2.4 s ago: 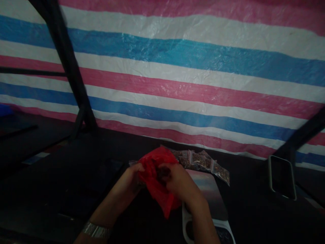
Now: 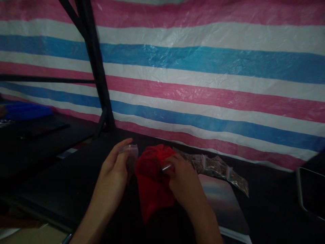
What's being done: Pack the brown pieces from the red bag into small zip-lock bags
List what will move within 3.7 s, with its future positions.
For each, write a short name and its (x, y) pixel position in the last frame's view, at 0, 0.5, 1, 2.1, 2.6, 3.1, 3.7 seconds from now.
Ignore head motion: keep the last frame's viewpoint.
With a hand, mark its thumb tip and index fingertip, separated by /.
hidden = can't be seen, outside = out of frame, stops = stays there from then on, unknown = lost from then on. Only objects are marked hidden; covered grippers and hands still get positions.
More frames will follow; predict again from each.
red plastic bag of brown pieces: (153, 180) (166, 173) (171, 172) (169, 172) (171, 173) (167, 170) (166, 175)
small clear zip-lock bag: (131, 157) (149, 167) hidden hidden hidden hidden hidden
small clear plastic measuring cup: (167, 168) (172, 172) (174, 169) hidden hidden hidden hidden
left hand: (132, 146)/(132, 139) (163, 170)/(160, 166) (166, 161)/(168, 164) (163, 162)/(164, 161) (162, 160)/(165, 158) (161, 162)/(163, 162) (157, 164)/(157, 155)
right hand: (172, 172)/(161, 166) (177, 176)/(166, 168) (179, 173)/(172, 166) (174, 171)/(171, 164) (181, 175)/(171, 165) (175, 174)/(168, 165) (181, 176)/(172, 167)

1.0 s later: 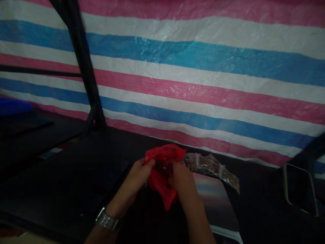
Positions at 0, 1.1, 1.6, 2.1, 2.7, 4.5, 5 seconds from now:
red plastic bag of brown pieces: (164, 172) (161, 172) (164, 173) (160, 169) (159, 174) (166, 183) (166, 183)
small clear zip-lock bag: hidden hidden hidden hidden hidden (151, 173) (165, 169)
small clear plastic measuring cup: (167, 168) hidden hidden hidden hidden (165, 169) (178, 165)
left hand: (158, 161)/(160, 163) (155, 162)/(156, 161) (154, 160)/(157, 157) (153, 162)/(155, 162) (149, 164)/(150, 154) (157, 165)/(138, 149) (169, 166)/(163, 154)
right hand: (172, 172)/(165, 166) (167, 171)/(164, 164) (174, 175)/(164, 164) (168, 174)/(161, 164) (174, 176)/(165, 166) (171, 177)/(163, 169) (181, 172)/(172, 161)

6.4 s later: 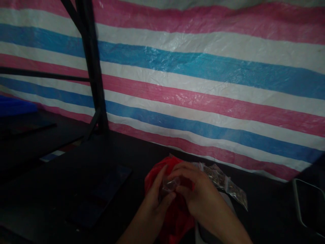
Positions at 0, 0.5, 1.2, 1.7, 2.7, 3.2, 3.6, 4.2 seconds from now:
small clear zip-lock bag: (168, 188) (159, 180) (164, 192) (158, 190) (158, 191) (156, 189) (155, 189) (152, 188)
small clear plastic measuring cup: (174, 183) (179, 180) (183, 186) (179, 184) (172, 188) (171, 186) stops
left hand: (173, 189)/(166, 167) (164, 176)/(157, 161) (169, 191)/(168, 169) (163, 193)/(163, 169) (161, 198)/(163, 169) (159, 196)/(160, 169) (161, 192)/(159, 170) (161, 193)/(155, 166)
right hand: (180, 186)/(164, 182) (186, 180)/(171, 174) (190, 190)/(176, 182) (181, 193)/(169, 183) (176, 197)/(162, 187) (176, 195)/(163, 183) (174, 199)/(162, 190) (168, 194)/(159, 182)

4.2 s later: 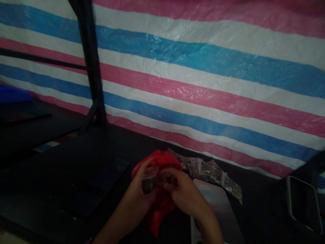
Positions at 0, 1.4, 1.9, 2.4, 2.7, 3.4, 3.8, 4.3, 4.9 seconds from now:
red plastic bag of brown pieces: (160, 190) (160, 190) (147, 184) (150, 182) (150, 181) (154, 174) stops
small clear zip-lock bag: (149, 180) (136, 179) (157, 202) (160, 200) (156, 202) (153, 191) (157, 190) (157, 189) (143, 188)
small clear plastic measuring cup: (167, 180) (173, 175) (172, 178) (170, 181) (172, 186) (173, 174) (165, 180) (161, 181) (235, 169)
left hand: (158, 185)/(153, 159) (151, 165)/(149, 167) (157, 206)/(157, 188) (149, 208)/(159, 187) (152, 208)/(160, 186) (162, 187)/(158, 177) (163, 186)/(164, 180) (162, 184)/(163, 177) (155, 177)/(149, 170)
right hand: (166, 186)/(157, 175) (175, 180)/(166, 173) (164, 187)/(161, 198) (178, 186)/(165, 180) (181, 191)/(166, 182) (178, 183)/(170, 171) (174, 185)/(155, 180) (168, 184)/(151, 172) (233, 168)/(233, 162)

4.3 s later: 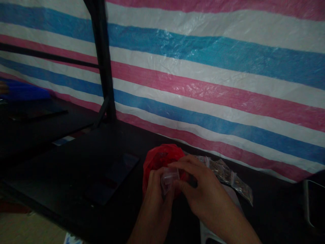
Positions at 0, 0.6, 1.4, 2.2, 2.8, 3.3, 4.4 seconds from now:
small clear zip-lock bag: (167, 184) (155, 182) (202, 203) (201, 173) (199, 169) (198, 168) (190, 169)
small clear plastic measuring cup: (172, 176) (248, 169) (260, 213) stops
left hand: (173, 179)/(172, 173) (167, 172)/(159, 165) (202, 182)/(201, 177) (210, 149)/(209, 152) (208, 143)/(210, 148) (204, 150)/(207, 154) (192, 162)/(189, 168)
right hand: (178, 180)/(162, 167) (246, 167)/(244, 162) (236, 195)/(225, 191) (214, 148)/(206, 144) (219, 144)/(210, 146) (203, 150)/(200, 145) (199, 160)/(203, 152)

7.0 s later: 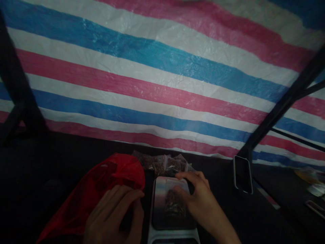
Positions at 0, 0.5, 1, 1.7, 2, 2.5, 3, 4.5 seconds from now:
red plastic bag of brown pieces: (99, 190) (99, 190) (99, 190) (103, 184) (116, 192) (114, 211) (101, 220) (102, 224)
small clear zip-lock bag: (176, 200) (194, 168) (181, 168) (182, 169) stops
left hand: (132, 198)/(143, 198) (139, 193)/(149, 195) (142, 196)/(153, 200) (110, 193)/(111, 179) (75, 198)/(96, 183) (74, 202)/(101, 176) (85, 216)/(103, 186) outside/(102, 194)
right hand: (180, 185)/(176, 176) (196, 159)/(193, 154) (186, 174)/(182, 173) (161, 160)/(158, 154) (144, 168)/(133, 162) unknown

